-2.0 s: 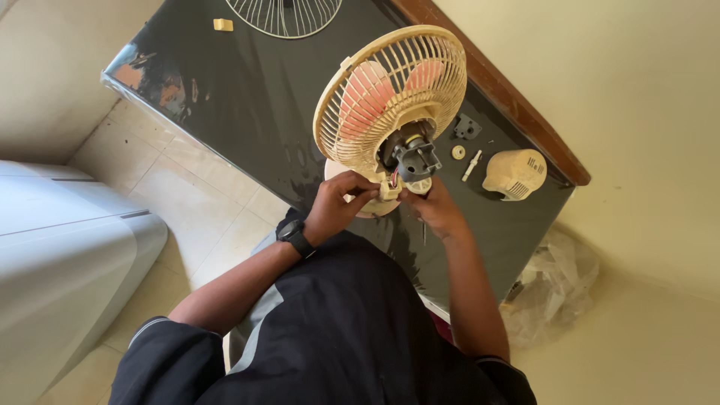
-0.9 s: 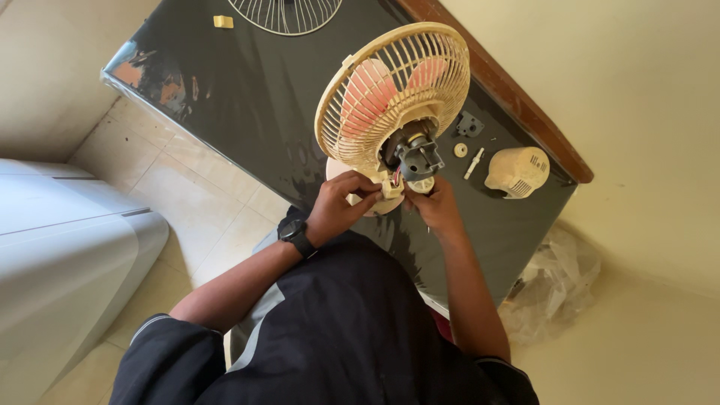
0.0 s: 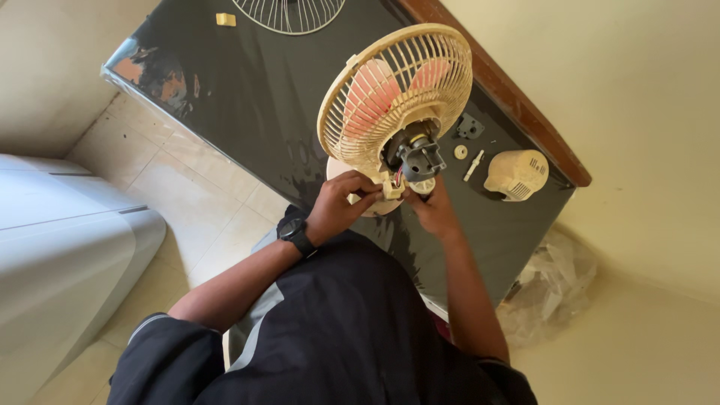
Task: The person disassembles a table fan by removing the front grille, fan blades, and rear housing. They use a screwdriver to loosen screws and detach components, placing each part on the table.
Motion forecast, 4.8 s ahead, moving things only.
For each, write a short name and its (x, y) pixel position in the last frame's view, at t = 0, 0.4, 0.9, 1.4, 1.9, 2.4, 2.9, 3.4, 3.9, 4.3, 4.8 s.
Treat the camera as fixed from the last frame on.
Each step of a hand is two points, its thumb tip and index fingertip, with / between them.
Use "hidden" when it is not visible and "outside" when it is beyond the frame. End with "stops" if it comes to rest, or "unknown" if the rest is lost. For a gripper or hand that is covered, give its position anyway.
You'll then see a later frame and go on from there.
screwdriver: (425, 226) (423, 225) (425, 223) (428, 224) (430, 225) (431, 224) (434, 225) (433, 225) (432, 226) (447, 228) (436, 226)
right hand: (405, 187)/(415, 165) (407, 190)/(406, 187) (418, 176)/(408, 195) (402, 198)/(403, 185) (414, 178)/(405, 196) (418, 179)/(407, 193) (410, 180)/(408, 198) (417, 180)/(405, 189) (410, 186)/(405, 194) (419, 196)/(411, 187) (411, 188)/(408, 195)

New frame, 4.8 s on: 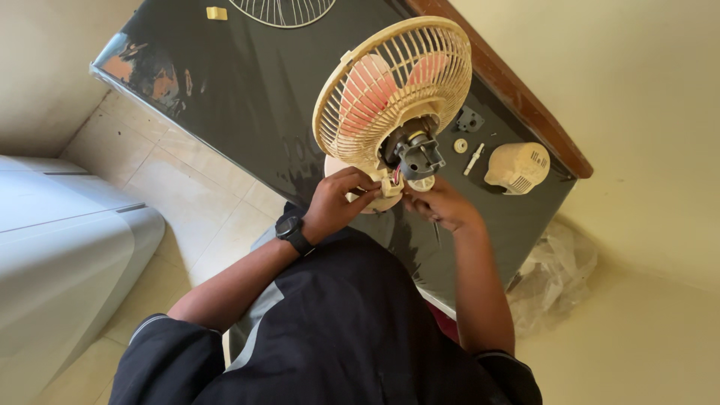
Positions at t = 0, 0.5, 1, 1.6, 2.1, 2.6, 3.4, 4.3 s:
screwdriver: (434, 222) (435, 219) (433, 221) (436, 222) (432, 223) (431, 229) (431, 226) (427, 197)
right hand: (409, 183)/(406, 191) (417, 173)/(410, 191) (407, 182)/(404, 193) (418, 183)/(413, 177) (413, 177)/(403, 192) (406, 187)/(406, 184) (418, 173)/(403, 200) (403, 195)/(407, 187)

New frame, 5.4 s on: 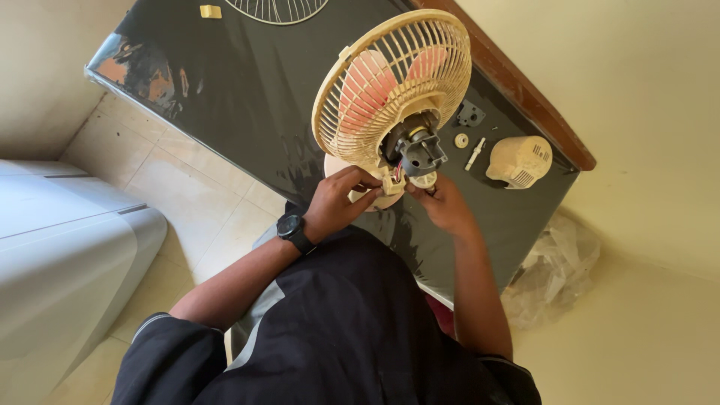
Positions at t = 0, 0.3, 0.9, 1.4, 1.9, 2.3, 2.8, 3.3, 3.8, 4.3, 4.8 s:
screwdriver: (431, 191) (432, 194) (435, 224) (430, 195) (435, 226) (440, 225) (439, 221) (436, 222) (433, 195) (437, 222) (438, 223)
right hand: (409, 186)/(406, 175) (408, 193)/(409, 175) (415, 178)/(406, 194) (407, 194)/(408, 182) (421, 176)/(412, 199) (408, 189)/(404, 183) (425, 185)/(419, 169) (413, 186)/(408, 191) (409, 192)/(408, 182) (427, 186)/(418, 167) (411, 184)/(408, 187)

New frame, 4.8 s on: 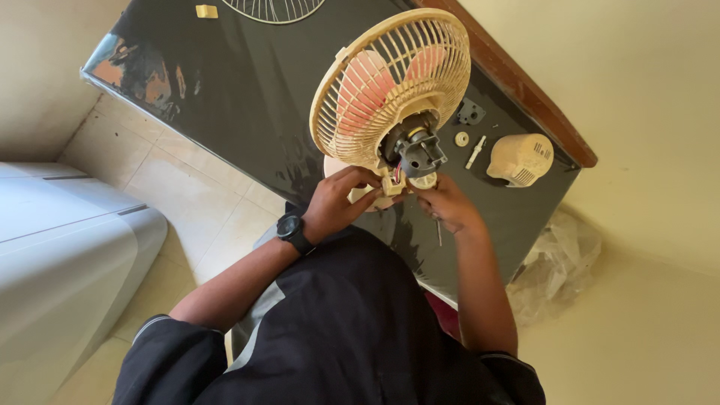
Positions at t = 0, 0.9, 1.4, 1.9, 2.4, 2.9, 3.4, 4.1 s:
screwdriver: (438, 220) (437, 193) (434, 220) (437, 221) (432, 196) (437, 224) stops
right hand: (411, 182)/(407, 186) (411, 196)/(412, 177) (418, 187)/(415, 174) (410, 189)/(408, 185) (409, 193)/(409, 179) (431, 177)/(416, 180) (408, 195)/(409, 178) (418, 177)/(405, 193)

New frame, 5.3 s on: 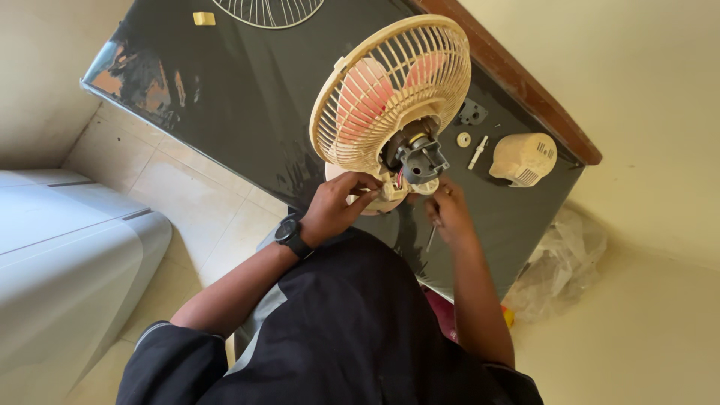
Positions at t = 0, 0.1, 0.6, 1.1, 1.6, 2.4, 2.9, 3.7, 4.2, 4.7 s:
screwdriver: (434, 226) (432, 228) (440, 233) (434, 199) (434, 227) (436, 197) (425, 232) (423, 207) (422, 238) (424, 203)
left hand: (374, 195)/(373, 186) (375, 195)/(373, 185) (375, 195)/(374, 186) (375, 196)/(374, 186) (374, 196)/(372, 187) (373, 203)/(373, 194) (374, 212)/(393, 195) (371, 211)/(388, 192) stops
right hand: (431, 184)/(420, 184) (426, 183)/(410, 194) (412, 192)/(410, 182) (416, 193)/(417, 176) (411, 191)/(406, 190) (410, 202)/(407, 183) (414, 185)/(404, 200) (400, 201)/(401, 185) (411, 187)/(398, 205) (404, 201)/(399, 187)

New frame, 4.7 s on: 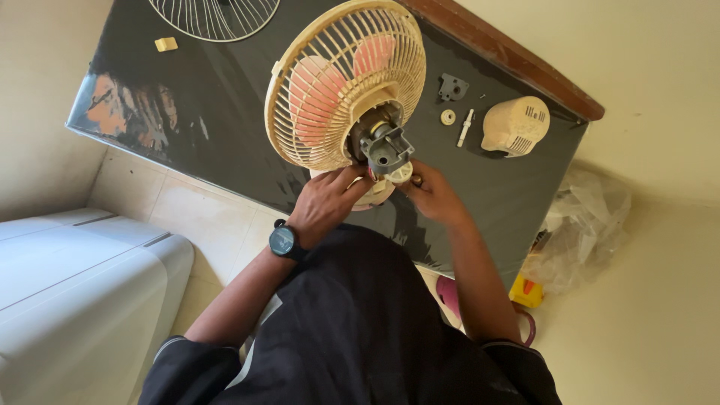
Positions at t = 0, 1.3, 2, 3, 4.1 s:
cream table fan with pink blades: (350, 101) (346, 99) (345, 105) (327, 100) (301, 119)
screwdriver: (417, 181) (416, 185) (410, 189) (440, 187) (445, 210)
bolt with cream plastic knob: hidden hidden hidden (420, 175) (434, 166)
small metal nut: hidden hidden (241, 118) (212, 106) (209, 79)
left hand: (361, 197)/(370, 176) (284, 154)/(287, 149) (251, 106)/(250, 100) (218, 89)/(222, 88) (215, 78)/(207, 73)
right hand: (397, 183)/(390, 170) (389, 185)/(390, 172) (387, 184)/(385, 175) (418, 178)/(423, 172) (439, 166)/(444, 166)

